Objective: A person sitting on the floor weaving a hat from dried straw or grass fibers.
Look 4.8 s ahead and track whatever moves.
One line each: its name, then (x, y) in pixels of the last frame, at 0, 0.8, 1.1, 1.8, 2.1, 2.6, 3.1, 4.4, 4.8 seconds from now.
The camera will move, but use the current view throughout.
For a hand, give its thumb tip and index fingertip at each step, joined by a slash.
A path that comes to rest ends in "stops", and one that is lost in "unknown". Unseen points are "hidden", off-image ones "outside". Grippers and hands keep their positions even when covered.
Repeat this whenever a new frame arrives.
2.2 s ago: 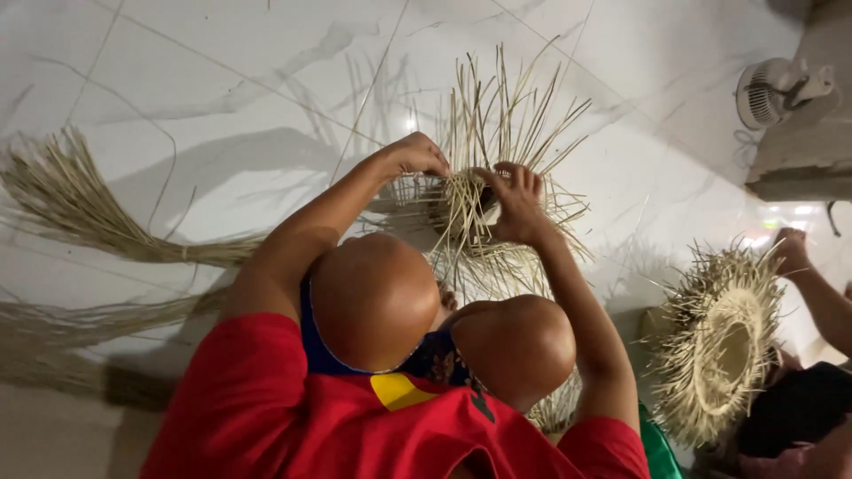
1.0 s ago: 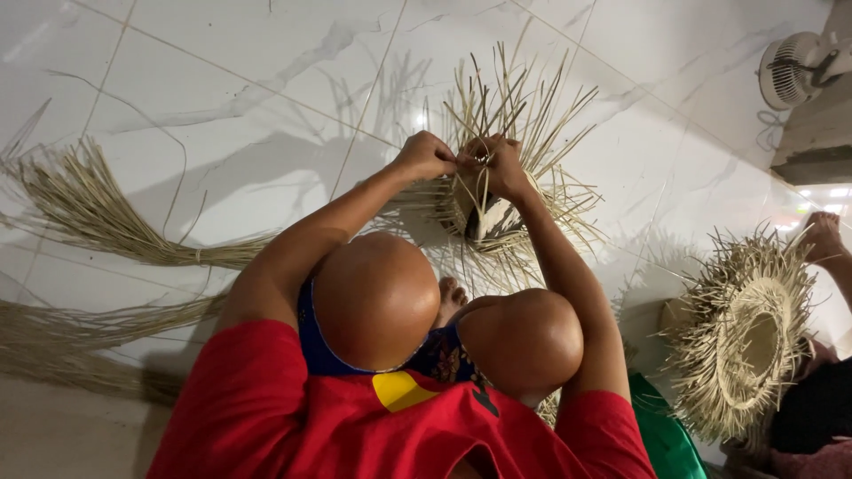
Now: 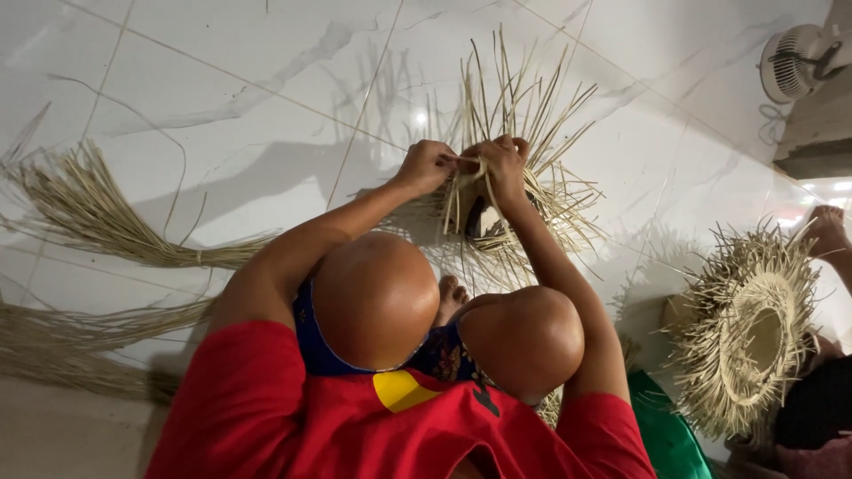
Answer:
left hand: (455, 164)/(458, 161) (459, 169)/(457, 167) (461, 173)/(458, 168) (466, 174)/(460, 172) (470, 165)/(455, 174) (466, 166)/(461, 172) (465, 172)/(462, 176) (477, 170)/(467, 175) (478, 175)/(471, 176)
right hand: (462, 160)/(465, 158) (467, 166)/(472, 164) (472, 177)/(472, 164) (473, 163)/(483, 164) (474, 180)/(475, 181) (477, 175)/(478, 176) (475, 171)/(490, 175) (486, 182)/(489, 182) (482, 177)/(492, 176)

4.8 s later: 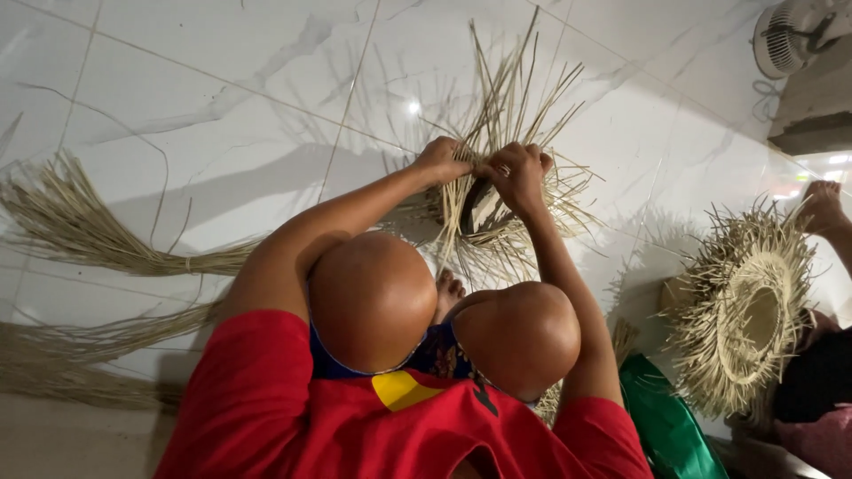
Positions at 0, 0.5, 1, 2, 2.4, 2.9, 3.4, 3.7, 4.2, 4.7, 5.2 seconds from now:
left hand: (472, 167)/(464, 168) (473, 169)/(464, 169) (472, 160)/(466, 161) (474, 174)/(464, 162) (486, 165)/(468, 165) (477, 152)/(451, 157) (468, 148)/(445, 170) (459, 143)/(431, 172) stops
right hand: (476, 169)/(487, 168) (482, 156)/(493, 154) (472, 195)/(478, 192) unknown

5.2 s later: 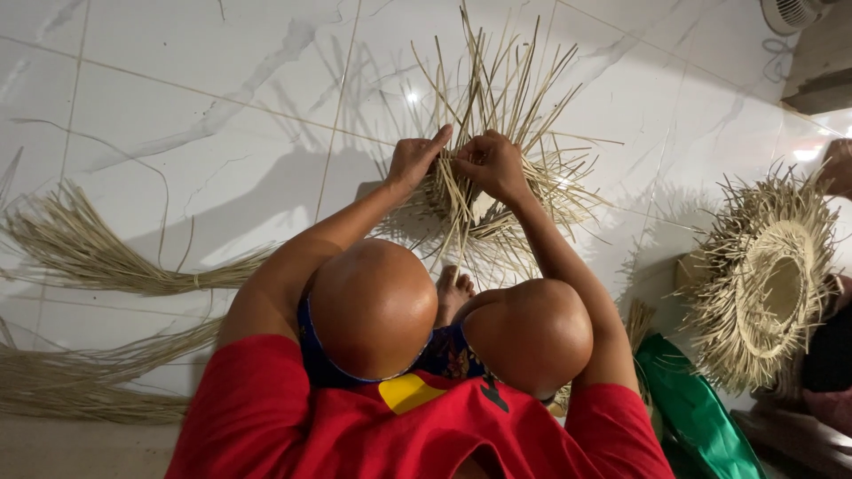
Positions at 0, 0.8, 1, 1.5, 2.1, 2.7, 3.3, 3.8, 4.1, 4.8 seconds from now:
left hand: (449, 132)/(421, 169) (464, 129)/(439, 146) (470, 141)/(440, 148) (456, 156)/(450, 145) (430, 105)/(412, 156) (466, 126)/(444, 174) (454, 162)/(419, 194) (444, 164)/(430, 200) (445, 173)/(428, 217) (435, 119)/(410, 141)
right hand: (457, 163)/(465, 161) (499, 170)/(484, 149) (499, 162)/(489, 144) (445, 207)/(418, 188) (445, 204)/(445, 192) (449, 201)/(449, 186) (461, 191)/(458, 181) (445, 185)/(448, 177) (453, 195)/(443, 172) (465, 192)/(452, 167)

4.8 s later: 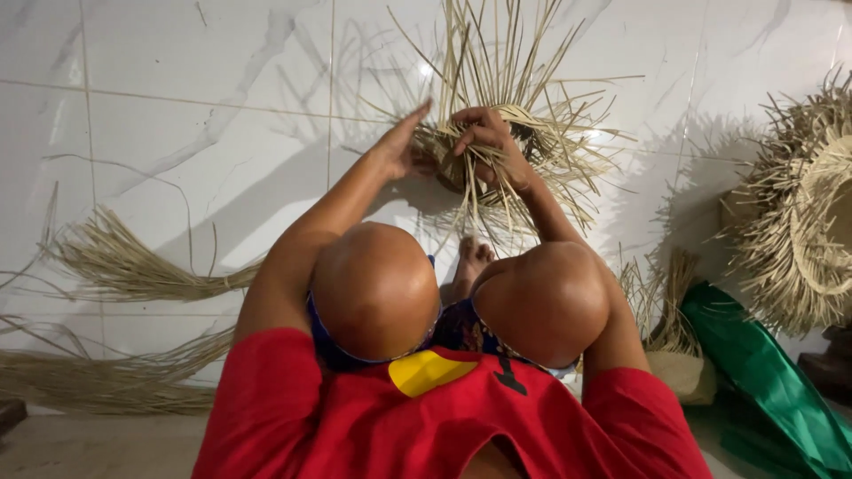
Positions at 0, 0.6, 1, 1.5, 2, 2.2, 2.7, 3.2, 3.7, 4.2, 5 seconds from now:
partly woven straw hat on a dark mold: (485, 146) (541, 149) (531, 141) stops
single straw strand: hidden hidden hidden hidden hidden hidden (594, 115) (601, 96) (572, 118) (523, 110) (509, 97)
left hand: (432, 96)/(416, 122) (428, 89)/(397, 82) (499, 129)/(482, 128) (483, 141)/(478, 139) (423, 122)/(429, 121) (427, 124)/(457, 180) (408, 66)/(373, 60) (478, 133)/(461, 112) (459, 53)/(449, 59) (517, 126)/(534, 110) (496, 103)/(498, 97)
right hand: (468, 170)/(451, 145) (492, 231)/(458, 196) (534, 149)/(578, 87) (533, 168)/(574, 109) (573, 168)/(616, 106) (687, 151)/(725, 125) (625, 126)/(603, 125) (616, 97)/(607, 98) (589, 109)/(601, 123) (519, 99)/(542, 123) (524, 104)/(515, 95)

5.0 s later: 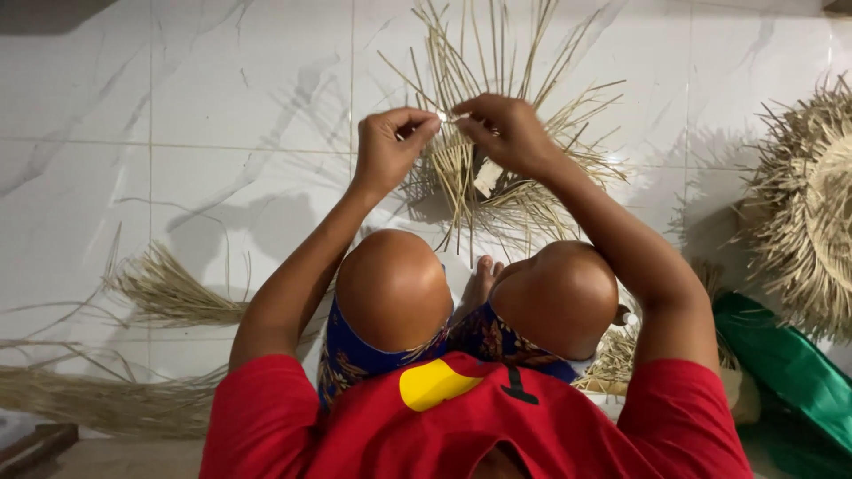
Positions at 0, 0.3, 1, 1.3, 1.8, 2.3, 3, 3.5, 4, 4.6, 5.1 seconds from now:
partly woven straw hat on a dark mold: (485, 157) (485, 157) (485, 157) (485, 157) (470, 166) (470, 161) (477, 161) (470, 163) stops
single straw strand: (450, 118) (444, 131) (513, 136) (477, 156) (410, 162) (420, 159) (439, 153) hidden hidden hidden hidden
left hand: (437, 124)/(438, 119) (437, 136)/(441, 137) (399, 181)/(398, 183) (409, 183)/(407, 185) (370, 169)/(372, 169) (409, 162)/(410, 158) (421, 165)/(420, 162) (421, 156)/(422, 153) (428, 149)/(431, 146) (429, 145)/(433, 143) (436, 143)/(442, 142)
right hand: (465, 124)/(457, 117) (448, 137)/(460, 139) (647, 95)/(651, 103) (664, 85)/(663, 68) (451, 153)/(453, 154) (436, 164)/(442, 165) (464, 175)/(470, 179) (432, 151)/(427, 149) (436, 152)/(437, 145) (428, 147)/(440, 144) (442, 140)/(445, 130)

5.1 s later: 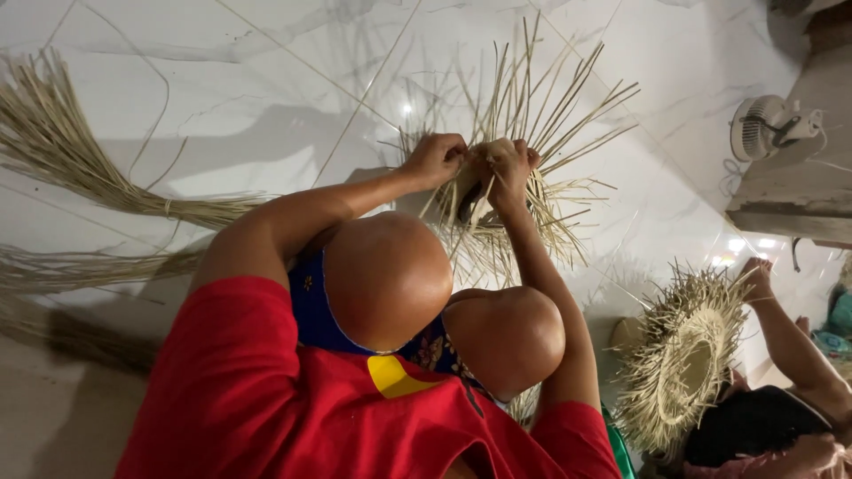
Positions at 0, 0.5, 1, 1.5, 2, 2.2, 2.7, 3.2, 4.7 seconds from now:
left hand: (460, 154)/(464, 156) (469, 158)/(471, 160) (471, 155)/(462, 159) (478, 154)/(462, 159) (482, 153)/(467, 162) (482, 157)/(463, 162) (486, 160)/(463, 165) (491, 161)/(461, 170) (490, 170)/(483, 172)
right hand: (477, 158)/(475, 148) (475, 153)/(482, 154) (474, 157)/(485, 164) (472, 168)/(480, 170) (477, 168)/(482, 170) (481, 160)/(485, 168) (485, 167)/(484, 174) (489, 173)/(491, 177) (503, 168)/(505, 169)

